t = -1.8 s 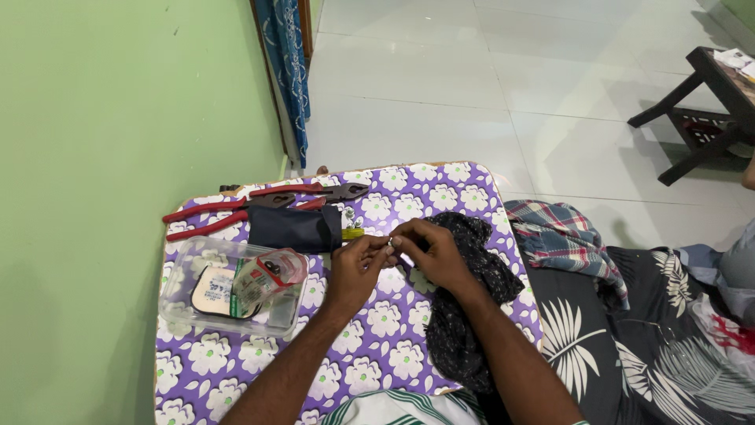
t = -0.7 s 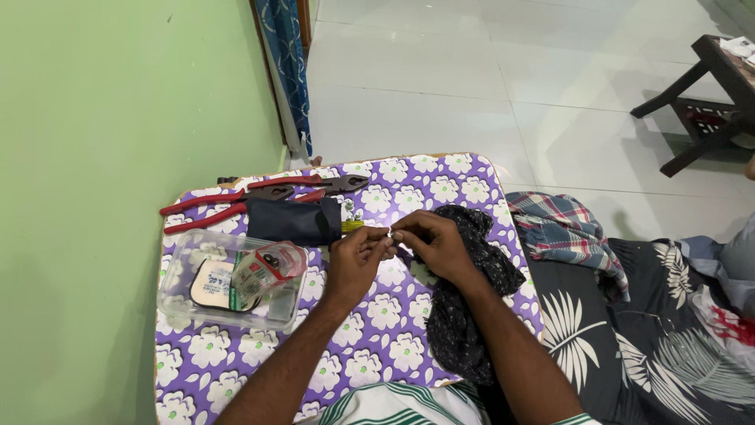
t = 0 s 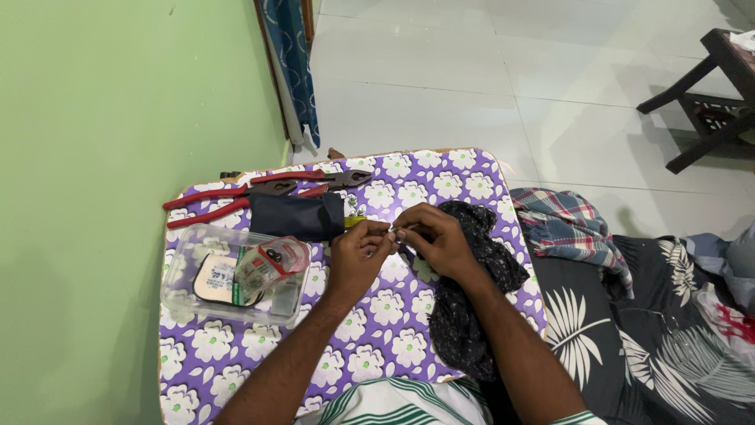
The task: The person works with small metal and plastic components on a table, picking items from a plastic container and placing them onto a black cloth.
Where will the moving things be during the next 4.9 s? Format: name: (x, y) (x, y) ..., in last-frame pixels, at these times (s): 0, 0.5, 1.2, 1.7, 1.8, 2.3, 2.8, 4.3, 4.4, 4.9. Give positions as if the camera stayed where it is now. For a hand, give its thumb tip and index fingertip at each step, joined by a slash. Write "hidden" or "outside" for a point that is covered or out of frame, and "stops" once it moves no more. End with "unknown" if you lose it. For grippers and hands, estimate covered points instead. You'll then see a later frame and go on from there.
black speckled cloth: (465, 295) (465, 295) (465, 295) (465, 295) (465, 295) (465, 295) (465, 295) (446, 303) stops
left hand: (391, 237)/(389, 229) (393, 241)/(390, 232) (392, 240)/(387, 236) (392, 242)/(388, 238) (392, 243)/(387, 237) (386, 242)/(388, 236) (379, 227)/(389, 231) (388, 240)/(390, 236) stops
right hand: (401, 235)/(397, 226) (399, 232)/(395, 225) (402, 235)/(398, 225) (402, 239)/(398, 231) (402, 239)/(400, 228) (415, 220)/(418, 210) (402, 237)/(404, 221) (403, 241)/(395, 225) stops

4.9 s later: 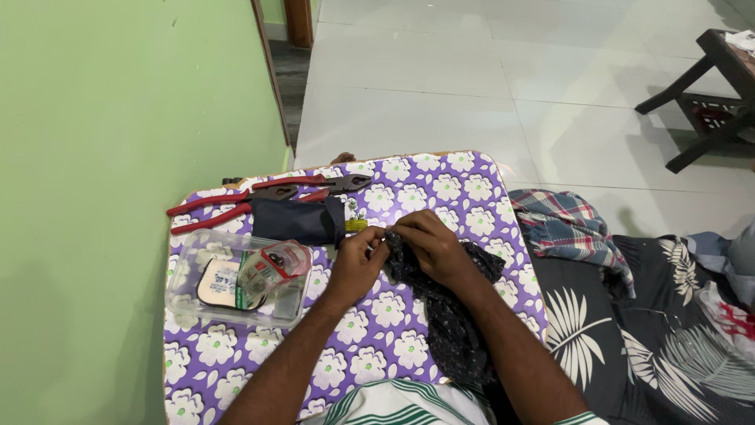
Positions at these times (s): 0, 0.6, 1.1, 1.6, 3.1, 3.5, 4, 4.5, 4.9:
right hand: (403, 242)/(395, 230) (403, 241)/(399, 228) (416, 232)/(406, 220) (402, 243)/(400, 230) (407, 244)/(400, 234) stops

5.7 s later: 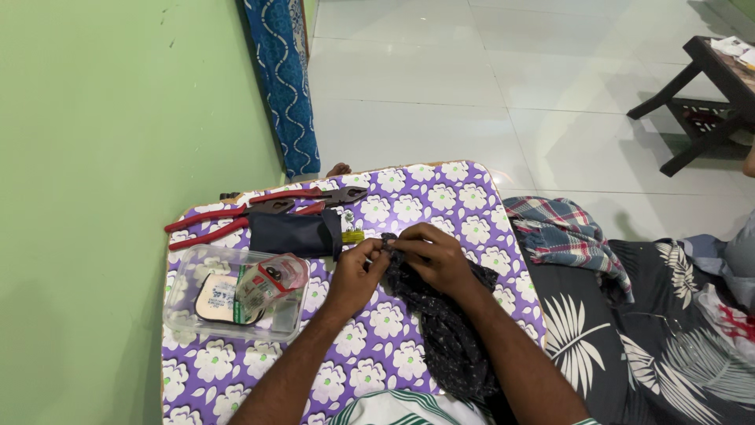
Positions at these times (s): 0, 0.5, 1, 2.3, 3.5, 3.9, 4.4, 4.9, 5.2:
right hand: (405, 254)/(395, 243) (405, 249)/(400, 241) (407, 253)/(403, 243) (404, 254)/(393, 241) (408, 256)/(403, 240) (404, 260)/(398, 243) (406, 252)/(398, 239) (409, 243)/(395, 227) (408, 243)/(402, 233)

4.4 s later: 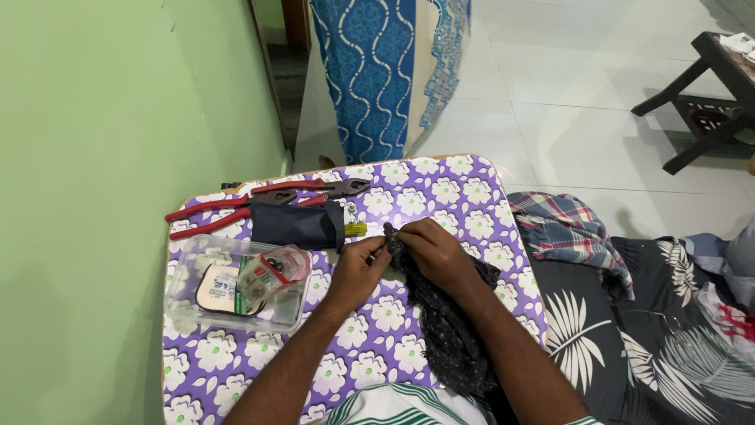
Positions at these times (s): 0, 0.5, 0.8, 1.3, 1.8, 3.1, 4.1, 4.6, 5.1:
left hand: (392, 250)/(395, 251) (393, 248)/(393, 252) (391, 247)/(392, 248) (391, 251)/(393, 246) (380, 225)/(388, 229) (380, 231)/(387, 225) (402, 236)/(403, 227) (395, 233)/(397, 236) (398, 238)/(401, 246)
right hand: (408, 246)/(401, 233) (411, 238)/(398, 221) (411, 237)/(405, 227) (410, 247)/(400, 237) (421, 227)/(421, 216) (428, 223)/(430, 210) (419, 237)/(414, 222) (413, 237)/(410, 224) (407, 235)/(418, 237)

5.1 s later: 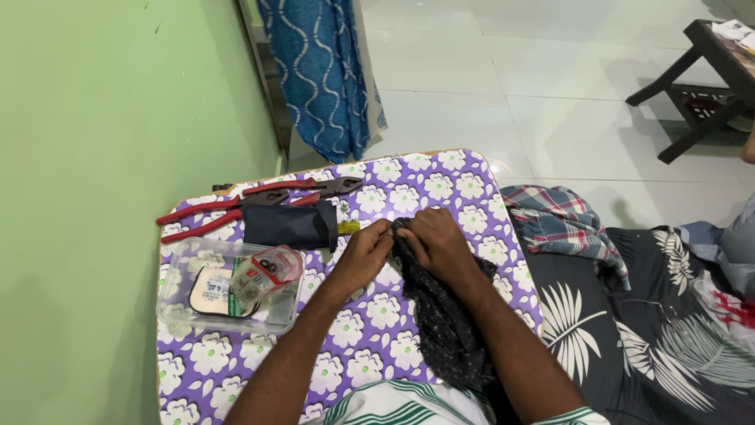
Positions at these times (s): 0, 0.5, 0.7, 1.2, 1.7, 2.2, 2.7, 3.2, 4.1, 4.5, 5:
left hand: (392, 236)/(396, 243) (398, 236)/(395, 217) (403, 239)/(399, 222) (390, 226)/(386, 223) (401, 234)/(396, 227) (394, 230)/(389, 221) (395, 229)/(394, 229) (398, 232)/(392, 234) (382, 217)/(387, 230) (392, 227)/(395, 236) (396, 232)/(398, 228)
right hand: (401, 232)/(411, 233) (413, 230)/(407, 219) (415, 226)/(417, 226) (424, 218)/(420, 209) (421, 229)/(416, 221) (401, 244)/(398, 220) (405, 233)/(409, 222) (405, 235)/(400, 219) (416, 217)/(417, 206) (406, 229)/(403, 217) (405, 232)/(404, 216)

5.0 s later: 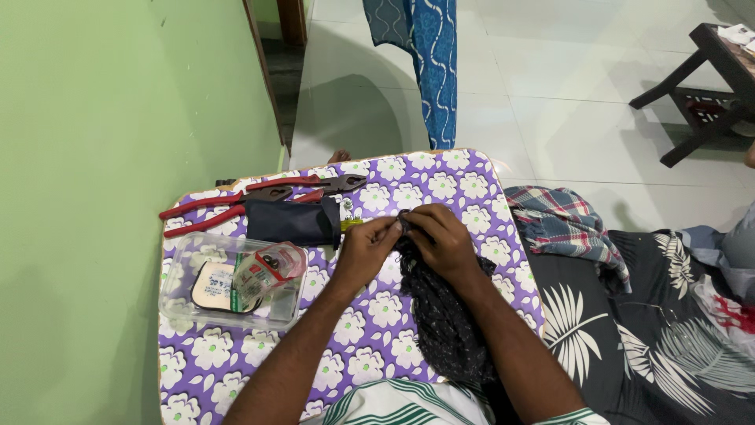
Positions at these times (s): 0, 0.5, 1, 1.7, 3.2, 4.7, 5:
left hand: (398, 229)/(401, 226) (397, 229)/(398, 239) (401, 240)/(400, 228) (401, 244)/(399, 222) (396, 225)/(394, 227) (398, 225)/(399, 229) (384, 215)/(389, 219)
right hand: (407, 230)/(407, 214) (406, 233)/(412, 232) (413, 224)/(410, 217) (407, 227)/(414, 220) (417, 217)/(417, 197) (409, 226)/(419, 227) (428, 223)/(415, 210)

